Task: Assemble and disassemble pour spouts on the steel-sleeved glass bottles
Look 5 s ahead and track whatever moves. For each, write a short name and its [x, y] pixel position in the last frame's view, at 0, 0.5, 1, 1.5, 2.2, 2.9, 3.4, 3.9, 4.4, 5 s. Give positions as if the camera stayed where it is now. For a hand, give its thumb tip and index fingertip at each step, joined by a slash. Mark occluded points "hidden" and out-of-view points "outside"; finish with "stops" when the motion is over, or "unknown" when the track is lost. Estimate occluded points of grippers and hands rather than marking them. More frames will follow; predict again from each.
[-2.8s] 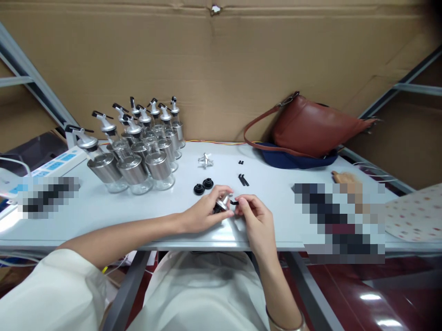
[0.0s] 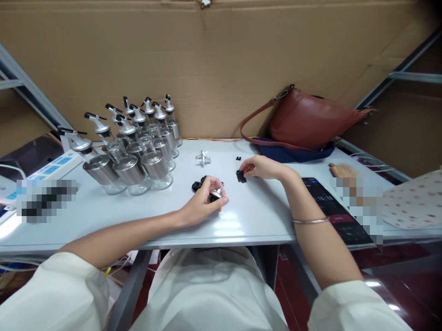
right hand: [246, 175]/[240, 174] [241, 171]/[236, 170] [241, 175]/[237, 175] [243, 178]/[239, 176] [241, 177]/[238, 176] [223, 186]/[218, 186] [219, 183]/[221, 188] [217, 183]/[226, 190] [214, 179]/[219, 190] [248, 154]/[245, 155]

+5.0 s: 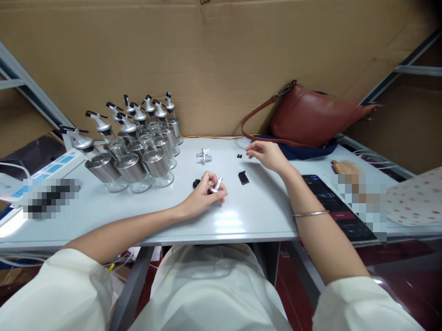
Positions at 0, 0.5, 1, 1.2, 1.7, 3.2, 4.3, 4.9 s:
silver spout body: [216, 187] [216, 187] [217, 187] [215, 185] [221, 180] [222, 199] [216, 168] [213, 167]
black rubber stopper: [211, 191] [211, 191] [211, 190] [209, 187] [226, 183] hidden [224, 169] [222, 167]
left hand: [229, 192]/[214, 185] [228, 192]/[214, 185] [230, 190]/[216, 184] [225, 184]/[215, 184] [227, 190]/[225, 174] [227, 191]/[216, 180] [218, 176]/[204, 175] [210, 153]/[194, 178]
right hand: [249, 152]/[246, 152] [245, 159]/[241, 157] [224, 160]/[230, 169] [220, 177]/[222, 179] [222, 175]/[221, 173] [218, 189]/[229, 195] [219, 158]/[222, 178] [218, 169]/[218, 171]

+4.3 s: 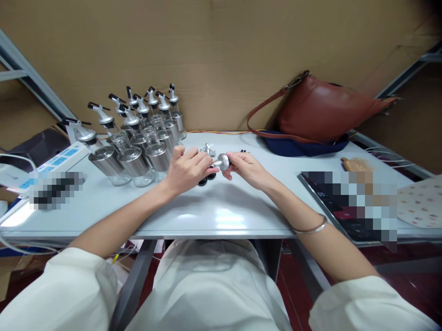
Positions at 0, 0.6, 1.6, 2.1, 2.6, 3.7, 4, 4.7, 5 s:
silver spout body: [221, 163] [217, 162] [217, 164] [218, 169] [217, 165] [214, 162] stops
black rubber stopper: [229, 164] [227, 162] [226, 159] [223, 166] [225, 163] [220, 158] stops
left hand: [222, 170]/[208, 169] [215, 147]/[198, 172] [218, 161]/[214, 173] [219, 169]/[218, 181] [213, 168]/[213, 170] [216, 160]/[217, 169] [213, 165]/[209, 163] [209, 163]/[210, 161] [213, 159]/[209, 167]
right hand: [225, 152]/[227, 173] [223, 163]/[223, 166] [225, 164]/[218, 158] [221, 160]/[226, 170] [223, 153]/[235, 171] [227, 159]/[215, 157] [221, 158]/[219, 162] [224, 161]/[222, 166] [222, 164]/[224, 161]

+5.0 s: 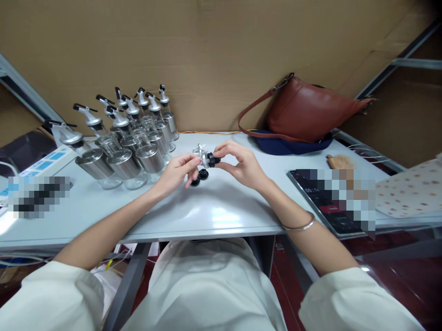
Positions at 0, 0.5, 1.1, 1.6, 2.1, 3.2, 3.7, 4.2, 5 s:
silver spout body: [204, 160] [204, 163] [211, 172] [213, 174] [204, 165] [207, 166] [210, 170] [206, 166] [205, 161]
black rubber stopper: [212, 160] [212, 162] [218, 172] [220, 174] [211, 164] [213, 165] [217, 170] [219, 167] [215, 159]
left hand: [204, 159]/[201, 168] [204, 162]/[198, 167] [205, 178]/[207, 178] [207, 177]/[205, 174] [203, 167]/[202, 165] [208, 170]/[207, 170] [205, 172]/[207, 171] [200, 167]/[205, 165] [203, 163]/[204, 164]
right hand: [213, 165]/[215, 161] [214, 163]/[212, 165] [213, 168]/[217, 177] [212, 166]/[222, 182] [211, 167]/[208, 164] [213, 164]/[213, 165] [212, 159]/[222, 178] [215, 157]/[224, 177] [218, 160]/[213, 156]

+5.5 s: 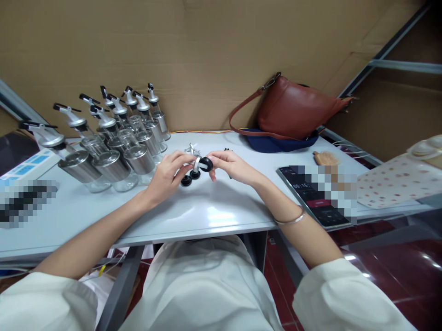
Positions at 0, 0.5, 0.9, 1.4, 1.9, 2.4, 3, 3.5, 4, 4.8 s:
silver spout body: [195, 165] [196, 162] [194, 163] [202, 171] [193, 163] [188, 155] [187, 156] [186, 147] [186, 147] [171, 149]
black rubber stopper: [206, 165] [204, 159] [203, 161] [209, 167] [201, 160] [204, 155] [205, 163] [205, 175] stops
left hand: [190, 165]/[197, 162] [192, 166]/[193, 163] [195, 161]/[193, 173] [196, 176]/[200, 176] [190, 161]/[191, 174] [186, 158]/[185, 153] [187, 161]/[193, 160] [185, 166]/[194, 163] [197, 173]/[198, 170] [199, 174]/[200, 171]
right hand: [206, 157]/[205, 170] [205, 159]/[203, 158] [204, 167]/[202, 160] [205, 155]/[216, 175] [203, 166]/[199, 160] [206, 158]/[204, 153] [208, 162]/[206, 160] [214, 175]/[204, 170] [211, 176]/[205, 176] [179, 165]/[169, 142]

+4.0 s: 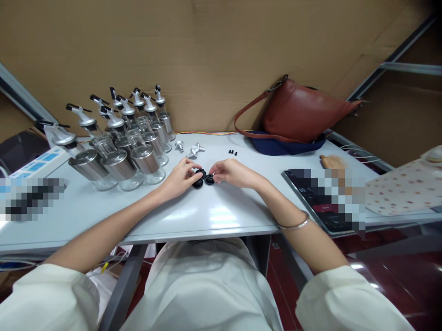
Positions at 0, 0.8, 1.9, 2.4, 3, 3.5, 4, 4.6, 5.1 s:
steel-sleeved glass bottle: [90, 166] [90, 166] [91, 170] [129, 206] [218, 213] [224, 215] [225, 212] [226, 210] [182, 205]
silver pour spout with black lever and stopper: [61, 135] [61, 135] [59, 138] [97, 173] [225, 179] [229, 181] [232, 184] [232, 174] [252, 165]
left hand: [202, 174]/[202, 170] [204, 175]/[205, 171] [76, 143]/[64, 139] [104, 184]/[115, 176] [222, 192]/[226, 174] [226, 193]/[232, 177] [224, 197]/[229, 176] [225, 192]/[228, 176] [164, 187]/[176, 167]
right hand: [215, 177]/[210, 177] [183, 165]/[174, 143] [150, 195]/[146, 170] [203, 201]/[195, 184] [220, 194]/[215, 165] [229, 194]/[219, 172] [227, 197]/[219, 176] [228, 186]/[219, 171] [263, 166]/[241, 161]

